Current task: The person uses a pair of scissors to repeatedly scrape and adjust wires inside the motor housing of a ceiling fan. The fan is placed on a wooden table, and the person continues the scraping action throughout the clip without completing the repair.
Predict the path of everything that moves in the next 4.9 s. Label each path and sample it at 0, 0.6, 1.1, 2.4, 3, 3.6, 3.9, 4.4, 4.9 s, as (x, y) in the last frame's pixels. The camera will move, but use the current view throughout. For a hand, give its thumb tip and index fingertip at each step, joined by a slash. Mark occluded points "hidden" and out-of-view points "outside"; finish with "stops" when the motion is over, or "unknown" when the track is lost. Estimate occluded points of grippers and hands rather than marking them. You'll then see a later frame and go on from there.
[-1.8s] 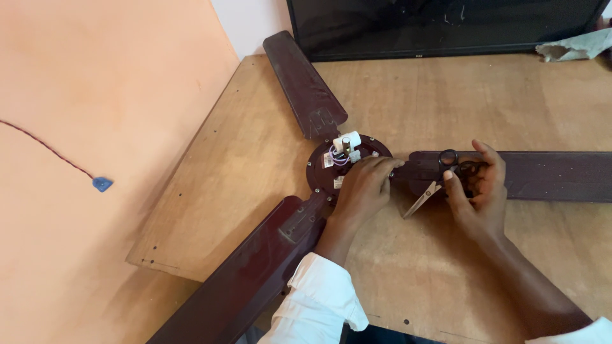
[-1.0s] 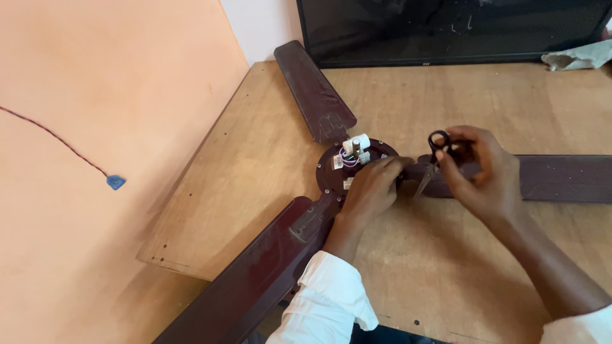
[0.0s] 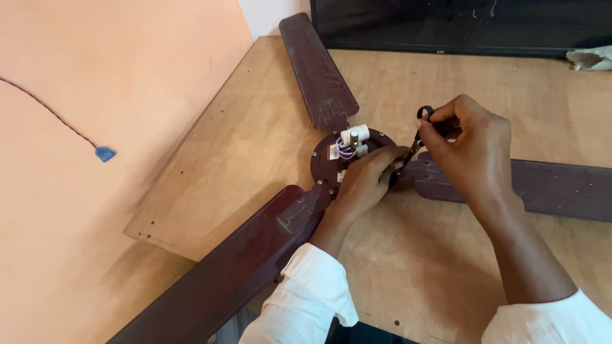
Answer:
left hand: (394, 167)/(407, 149) (398, 164)/(406, 153) (405, 164)/(405, 152) (405, 162)/(404, 152) (407, 164)/(406, 155) (400, 164)/(405, 152) (398, 164)/(405, 151) (392, 166)/(403, 150) (389, 165)/(401, 145)
right hand: (422, 122)/(437, 118) (410, 126)/(423, 107) (407, 131)/(413, 105) (406, 130)/(414, 111) (417, 122)/(414, 111) (409, 127)/(412, 105) (412, 120)/(417, 99) (415, 120)/(415, 103) (413, 124)/(410, 112)

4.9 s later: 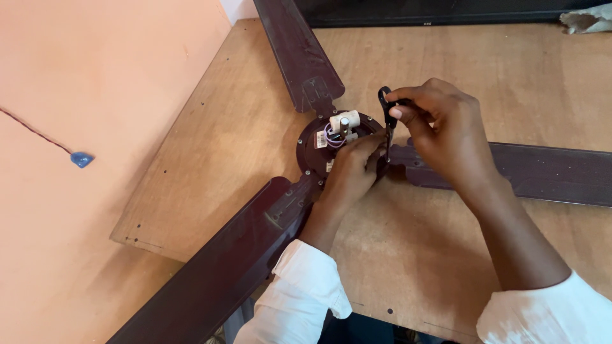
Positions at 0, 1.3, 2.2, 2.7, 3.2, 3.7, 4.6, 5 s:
left hand: (375, 152)/(386, 130) (379, 150)/(385, 135) (392, 146)/(384, 140) (395, 147)/(385, 141) (377, 151)/(386, 133) (375, 155)/(382, 139) (373, 152)/(381, 142) (369, 152)/(382, 132)
right hand: (394, 108)/(390, 95) (400, 101)/(398, 87) (380, 117)/(388, 97) (389, 110)/(390, 97) (405, 111)/(396, 102) (380, 120)/(387, 107) (389, 114)/(385, 109) (403, 99)/(397, 87)

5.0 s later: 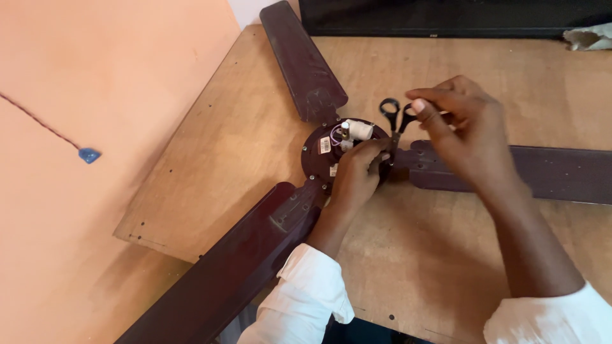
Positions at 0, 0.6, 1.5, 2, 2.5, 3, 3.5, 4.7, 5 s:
black-handled scissors: (396, 130) (398, 130) (411, 128) (408, 129) (412, 129) (400, 126) (401, 124) (415, 132) (417, 131)
right hand: (414, 107)/(409, 95) (433, 112)/(414, 103) (443, 115)/(417, 108) (412, 112)/(413, 93) (433, 108)/(419, 89) (416, 119)/(406, 116) (407, 116)/(410, 94) (422, 110)/(430, 87) (425, 106)/(426, 91)

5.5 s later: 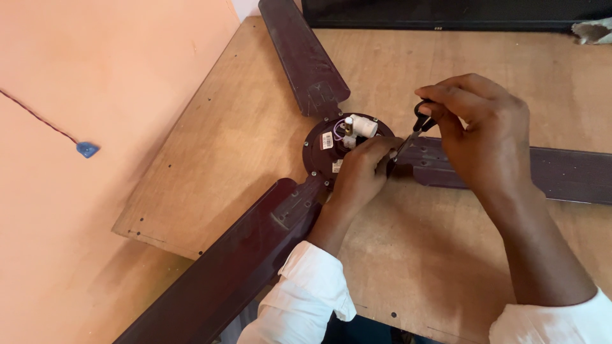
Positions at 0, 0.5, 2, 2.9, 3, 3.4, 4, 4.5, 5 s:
black-handled scissors: (419, 127) (417, 128) (404, 130) (417, 131) (416, 129) (409, 128) stops
right hand: (428, 100)/(425, 90) (429, 98)/(420, 89) (434, 102)/(422, 95) (439, 117)/(420, 100) (442, 111)/(421, 98) (431, 111)/(416, 99) (430, 108)/(413, 93) (432, 105)/(415, 90) (413, 115)/(412, 101)

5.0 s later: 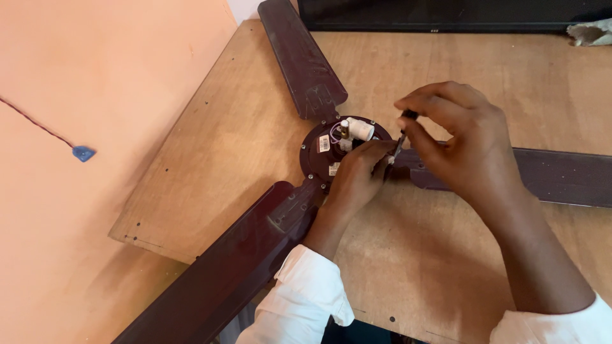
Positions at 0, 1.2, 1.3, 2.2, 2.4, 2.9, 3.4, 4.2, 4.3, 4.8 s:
black-handled scissors: (404, 132) (409, 134) (412, 135) (414, 132) (411, 126) (406, 132) (412, 120) (409, 127) stops
right hand: (408, 118)/(407, 105) (414, 117)/(415, 100) (420, 118)/(419, 99) (445, 121)/(428, 111) (439, 125)/(427, 104) (448, 110)/(417, 101) (410, 126)/(417, 107) (429, 123)/(412, 103) (423, 126)/(413, 106) (455, 108)/(421, 94)

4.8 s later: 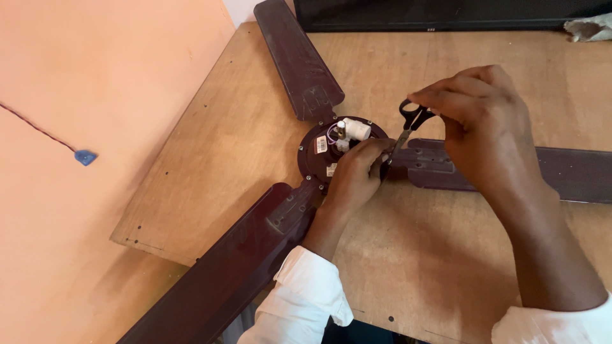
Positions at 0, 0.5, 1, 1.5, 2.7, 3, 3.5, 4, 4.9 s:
right hand: (451, 107)/(417, 93) (420, 120)/(415, 101) (438, 104)/(415, 88) (420, 108)/(416, 97) (434, 112)/(413, 83) (429, 120)/(402, 107) (441, 126)/(407, 90) (447, 117)/(410, 95) (423, 116)/(405, 94)

